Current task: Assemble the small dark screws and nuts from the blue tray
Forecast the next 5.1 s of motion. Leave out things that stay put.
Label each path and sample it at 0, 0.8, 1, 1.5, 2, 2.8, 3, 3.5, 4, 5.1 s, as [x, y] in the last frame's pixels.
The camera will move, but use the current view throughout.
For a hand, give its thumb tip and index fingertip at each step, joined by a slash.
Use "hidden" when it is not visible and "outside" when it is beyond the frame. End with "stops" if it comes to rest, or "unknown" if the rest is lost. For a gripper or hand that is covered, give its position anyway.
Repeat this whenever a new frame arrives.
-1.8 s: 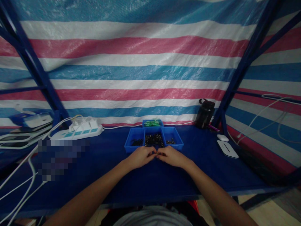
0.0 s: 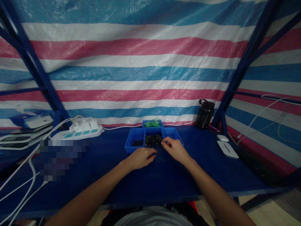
left hand: [155, 157]/[158, 154] [155, 160]/[158, 153] [155, 160]/[157, 155] [155, 160]/[157, 156] [155, 159]/[156, 157] [156, 161]/[158, 160] [156, 160]/[159, 156] [154, 159]/[153, 160] stops
right hand: [162, 143]/[162, 144] [163, 145]/[162, 145] [159, 153]/[158, 154] [160, 158]/[158, 157] [160, 158]/[157, 155] [162, 156]/[160, 155] [162, 157]/[161, 157] [161, 157]/[159, 157] [159, 160]/[160, 160] [157, 160]/[157, 158]

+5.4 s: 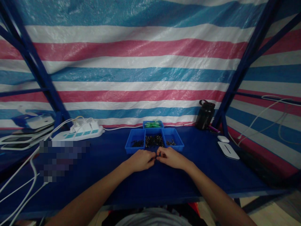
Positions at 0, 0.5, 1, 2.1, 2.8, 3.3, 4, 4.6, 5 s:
small dark screw: [156, 157] [156, 157] [157, 157] [156, 158] [154, 156] [154, 160] [156, 156] [154, 160] [153, 162]
right hand: [159, 159]/[158, 158] [158, 159]/[159, 161] [157, 160]/[159, 161] [159, 161]/[158, 162] [157, 159]/[157, 163] [159, 160]/[158, 162] [158, 161]/[159, 164] [155, 163]/[155, 166] [156, 162]/[156, 166]

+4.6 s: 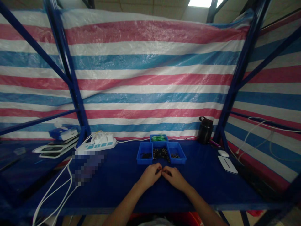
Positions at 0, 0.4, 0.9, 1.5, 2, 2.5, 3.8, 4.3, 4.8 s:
left hand: [161, 171]/[162, 172] [160, 173]/[162, 175] [159, 173]/[160, 175] [159, 173]/[160, 174] [159, 173]/[160, 175] [159, 172]/[159, 174] [159, 173]/[161, 176] [159, 173]/[161, 177] [159, 174]/[160, 179]

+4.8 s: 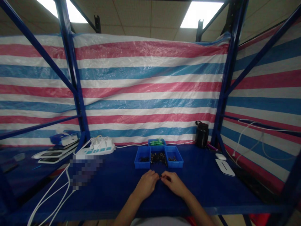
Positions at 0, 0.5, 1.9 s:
left hand: [157, 177]/[157, 182] [158, 177]/[158, 181] [166, 168]/[167, 167]

